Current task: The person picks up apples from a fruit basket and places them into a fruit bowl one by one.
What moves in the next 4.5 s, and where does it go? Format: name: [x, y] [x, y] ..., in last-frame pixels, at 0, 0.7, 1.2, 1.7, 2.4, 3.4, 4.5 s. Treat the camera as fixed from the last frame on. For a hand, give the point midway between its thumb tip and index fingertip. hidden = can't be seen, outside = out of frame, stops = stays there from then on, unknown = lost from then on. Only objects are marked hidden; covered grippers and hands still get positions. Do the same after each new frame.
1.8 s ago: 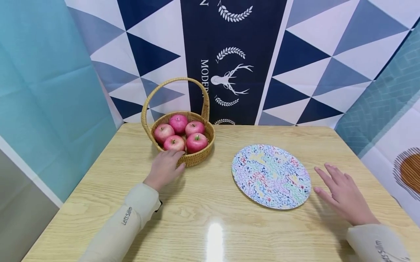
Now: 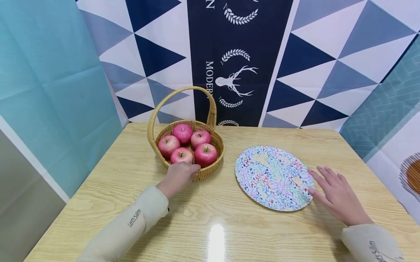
wicker basket with handle: [190, 150] [194, 162] stops
red apple: [206, 155] [212, 168] stops
pink-red apple: [182, 157] [186, 170] stops
left hand: [204, 174] [207, 190] [206, 188] [203, 200] [203, 202] stops
right hand: [316, 178] [308, 177] [301, 170] [273, 159] [232, 166] [213, 165] [212, 168]

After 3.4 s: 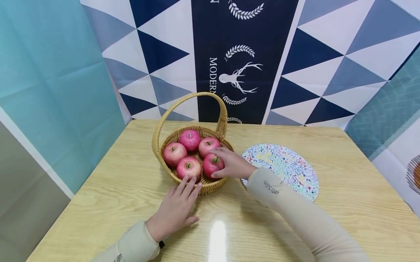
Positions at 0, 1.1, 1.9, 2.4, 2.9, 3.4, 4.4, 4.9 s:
red apple: [213, 166] [213, 166] [212, 166] [210, 168] [210, 168] [208, 161] [221, 154] [231, 153]
right hand: [216, 163] [215, 166] [215, 167] [215, 169] [215, 170] [213, 162] [224, 154] [235, 156]

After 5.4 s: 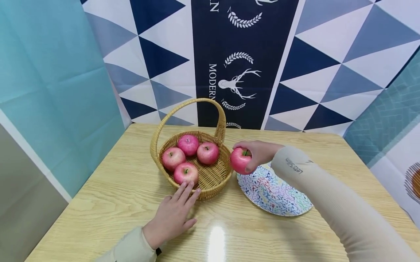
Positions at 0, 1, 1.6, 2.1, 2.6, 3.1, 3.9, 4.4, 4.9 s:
red apple: [241, 160] [251, 169] [251, 168] [254, 170] [255, 169] [267, 167] [303, 175] [307, 177] [308, 180]
right hand: [246, 162] [255, 172] [255, 169] [259, 171] [261, 170] [272, 166] [306, 174] [311, 176] [311, 179]

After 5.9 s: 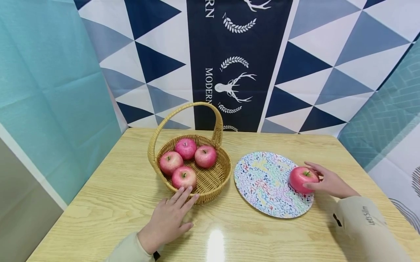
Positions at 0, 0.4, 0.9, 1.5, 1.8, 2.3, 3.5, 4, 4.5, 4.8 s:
right hand: [311, 174] [306, 162] [284, 163] [249, 163] [237, 161] [215, 165] [190, 163] [188, 163] [185, 177] [184, 176]

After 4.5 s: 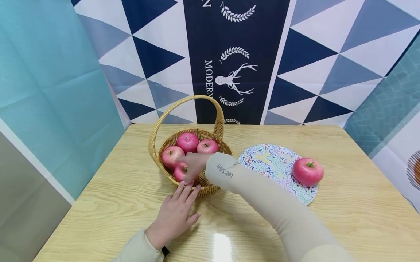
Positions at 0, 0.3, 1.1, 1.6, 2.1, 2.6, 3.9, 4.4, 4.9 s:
pink-red apple: [185, 172] [185, 172] [184, 173] [183, 172] [183, 173] [184, 172] [189, 165] [192, 161] [200, 158]
right hand: [186, 171] [186, 170] [189, 173] [186, 175] [188, 177] [188, 174] [195, 166] [197, 162] [205, 158]

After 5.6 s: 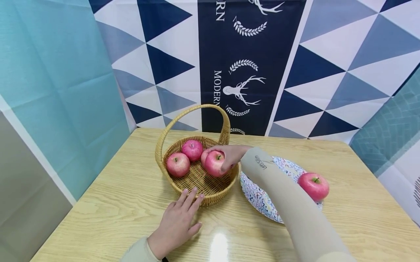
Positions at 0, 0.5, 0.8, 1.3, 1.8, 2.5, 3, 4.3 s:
pink-red apple: [216, 163] [225, 156] [234, 152] [254, 152] [264, 152] [260, 160] [259, 160] [258, 164]
right hand: [220, 163] [230, 156] [237, 153] [259, 152] [268, 149] [264, 156] [263, 157] [263, 160]

